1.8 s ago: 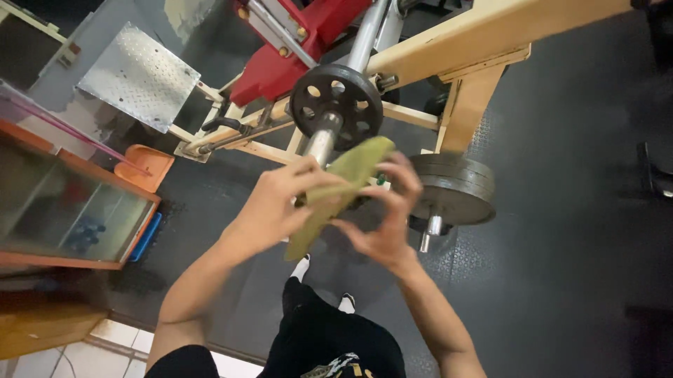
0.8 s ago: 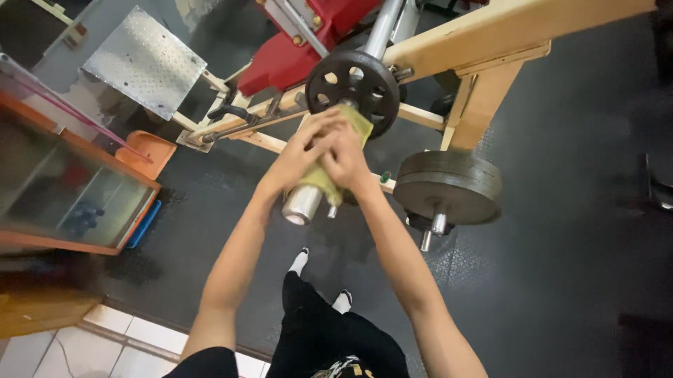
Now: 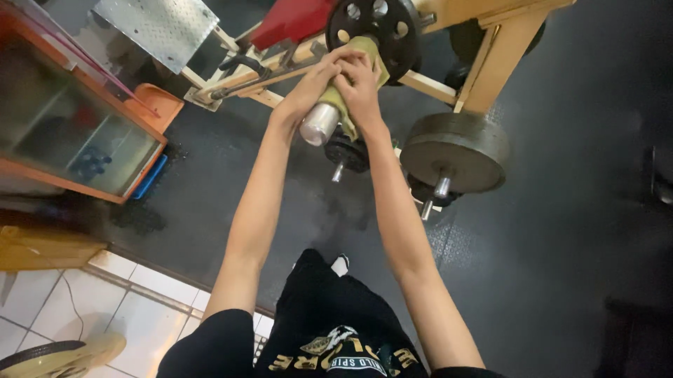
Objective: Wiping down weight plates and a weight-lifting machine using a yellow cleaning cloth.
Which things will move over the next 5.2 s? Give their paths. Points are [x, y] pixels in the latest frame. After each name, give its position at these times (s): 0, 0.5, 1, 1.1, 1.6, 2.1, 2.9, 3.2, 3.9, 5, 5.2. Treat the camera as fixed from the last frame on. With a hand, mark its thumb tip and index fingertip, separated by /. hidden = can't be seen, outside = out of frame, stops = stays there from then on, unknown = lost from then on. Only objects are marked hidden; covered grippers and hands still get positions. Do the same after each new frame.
yellow cleaning cloth: [347, 86] [346, 142] [355, 130] [364, 115] [373, 100] [372, 78] [421, 31] [423, 79] outside outside outside
black weight plate with holes: [373, 34] [373, 34] [373, 34] [373, 34] [373, 34] [373, 34] [388, 36] [389, 48] [377, 44] [373, 45] [379, 42]
left hand: [338, 66]/[357, 54] [341, 158]/[350, 136] [372, 146]/[376, 105] [377, 126]/[385, 93] [380, 98]/[390, 76] [335, 6]/[348, 14] outside/[388, 7] outside/[388, 7] [333, 24]/[350, 33] [324, 29]/[338, 40] [327, 28]/[336, 35]
right hand: [333, 75]/[332, 73] [325, 163]/[322, 152] [350, 143]/[336, 132] [361, 123]/[346, 118] [377, 96]/[359, 92] [380, 82]/[386, 81] [409, 47]/[431, 28] [419, 83]/[440, 73] [400, 20]/outside [393, 12]/outside [393, 7]/outside

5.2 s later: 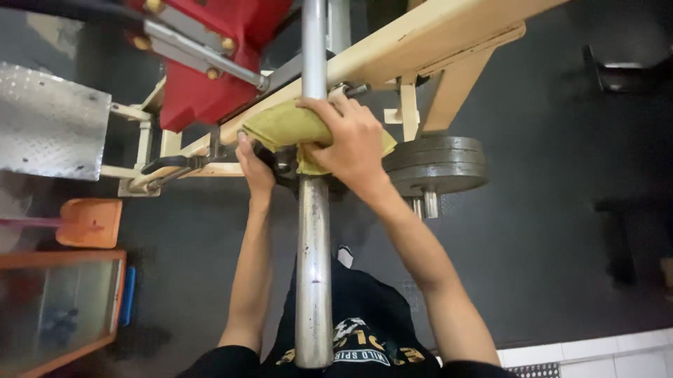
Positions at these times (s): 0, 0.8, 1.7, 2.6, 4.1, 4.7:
yellow cleaning cloth: [298, 128] [409, 179] [388, 148] [396, 173] [394, 132] [397, 137]
black weight plate with holes: [307, 152] [371, 162] [352, 164] [348, 160] [356, 153] [358, 157]
left hand: [245, 144]/[257, 135] [367, 134]/[375, 112] [355, 145]/[357, 131] [354, 144]/[358, 129] [379, 134]/[373, 120] [382, 137]/[378, 124]
right hand: [308, 145]/[299, 105] [402, 190]/[408, 176] [383, 150]/[401, 139] [402, 176]/[406, 159] [410, 128]/[413, 123] [419, 129]/[417, 130]

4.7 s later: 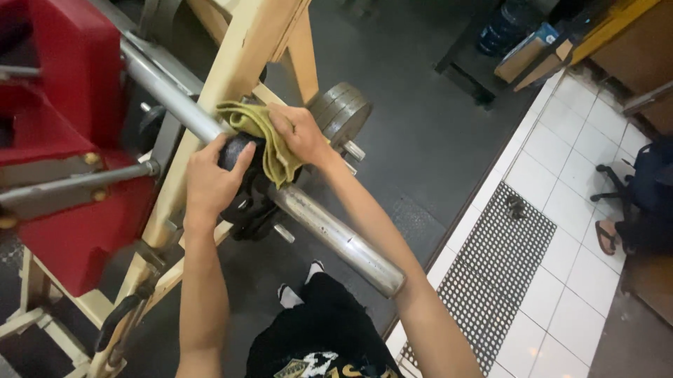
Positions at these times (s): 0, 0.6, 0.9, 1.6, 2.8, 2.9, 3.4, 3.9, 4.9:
yellow cleaning cloth: [263, 136] [265, 162] [255, 155] [308, 185] [330, 132] [335, 131] [316, 128] [324, 128] [353, 128]
black weight plate with holes: [252, 178] [250, 191] [240, 190] [261, 181] [304, 159] [310, 157] [306, 159] [297, 168] [319, 154]
left hand: [253, 148]/[239, 141] [248, 163]/[239, 158] [242, 165]/[231, 154] [229, 154]/[228, 148] [287, 142]/[279, 133] [308, 150]/[287, 131] [287, 171]/[265, 153] [280, 180]/[259, 162] [309, 138]/[306, 129]
right hand: [271, 115]/[271, 118] [247, 131]/[252, 133] [256, 136]/[255, 127] [301, 196]/[305, 183] [324, 133]/[322, 110] [336, 134]/[327, 118] [320, 120]/[305, 101] [332, 117]/[314, 119] [375, 128]/[345, 64]

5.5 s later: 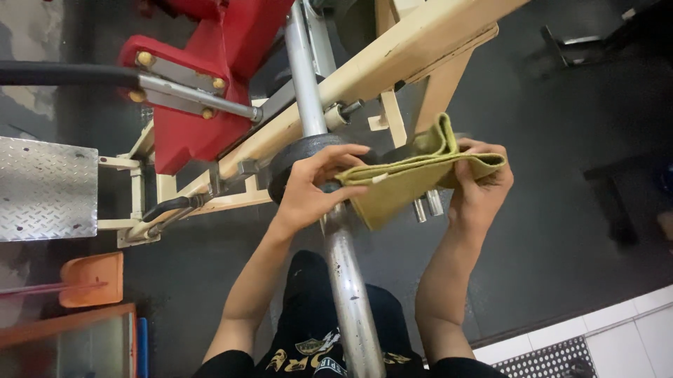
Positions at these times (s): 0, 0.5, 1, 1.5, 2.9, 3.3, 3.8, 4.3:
yellow cleaning cloth: [410, 176] [400, 179] [379, 222] [387, 204] [408, 184] [410, 204] [399, 181] [363, 161]
left hand: [364, 196]/[362, 151] [358, 180]/[358, 154] [378, 199]/[393, 187] [359, 197]/[367, 190] [406, 166]/[412, 149] [423, 179]/[426, 158] [371, 164]/[382, 149] [341, 124]/[335, 109]
right hand: [456, 157]/[468, 155] [459, 169]/[472, 160] [394, 189]/[383, 180] [410, 198]/[411, 186] [455, 169]/[456, 171] [433, 170]/[444, 160] [430, 189]/[456, 171] [385, 155]/[421, 119]

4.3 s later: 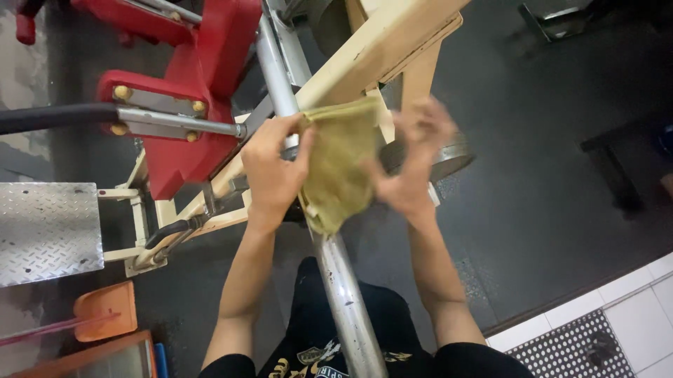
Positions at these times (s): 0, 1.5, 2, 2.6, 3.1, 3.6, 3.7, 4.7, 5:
yellow cleaning cloth: [339, 163] [351, 174] [328, 157] [339, 165] [359, 158] [320, 147] [309, 150] [331, 160] [346, 157]
black weight plate with holes: [297, 181] [306, 181] [302, 181] [302, 181] [312, 169] [299, 170] [295, 173] [300, 174] [306, 175]
left hand: [311, 129]/[302, 116] [274, 208]/[280, 193] [268, 159]/[271, 150] [313, 153]/[294, 156] [285, 200]/[282, 188] [253, 147]/[261, 144] [265, 138]/[270, 134] [293, 145]/[291, 150] [294, 145]/[294, 152]
right hand: [360, 154]/[389, 113] [348, 180]/[356, 153] [334, 165]/[339, 123] [336, 175]/[342, 136] [353, 171]/[358, 153] [326, 157]/[329, 115] [319, 163]/[314, 120] [350, 168]/[327, 126] [350, 173]/[342, 131]

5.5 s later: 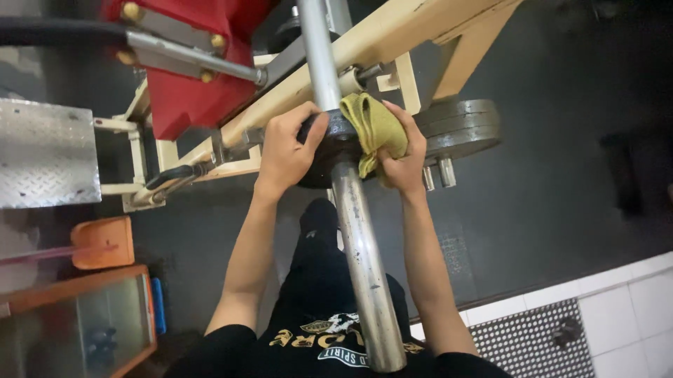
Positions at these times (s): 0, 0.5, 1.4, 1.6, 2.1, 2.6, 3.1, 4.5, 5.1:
yellow cleaning cloth: [374, 130] [386, 144] [379, 145] [386, 147] [372, 129] [356, 144] [389, 142] [384, 139] [394, 128]
black weight plate with holes: [339, 149] [344, 149] [329, 154] [330, 153] [333, 145] [324, 162] [334, 147] [336, 142] [337, 140]
left hand: [330, 120]/[322, 120] [348, 124]/[335, 121] [277, 165]/[292, 143] [265, 176]/[284, 148] [289, 123]/[292, 92] [329, 125]/[306, 67] [287, 170]/[291, 150] [313, 139]/[302, 101] [277, 149]/[265, 105]
right hand: [383, 145]/[390, 105] [363, 156]/[394, 121] [368, 151]/[383, 123] [374, 153]/[380, 142] [355, 138]/[375, 106] [345, 151]/[358, 120] [368, 154]/[384, 140] [365, 149]/[373, 130] [382, 132]/[394, 118]

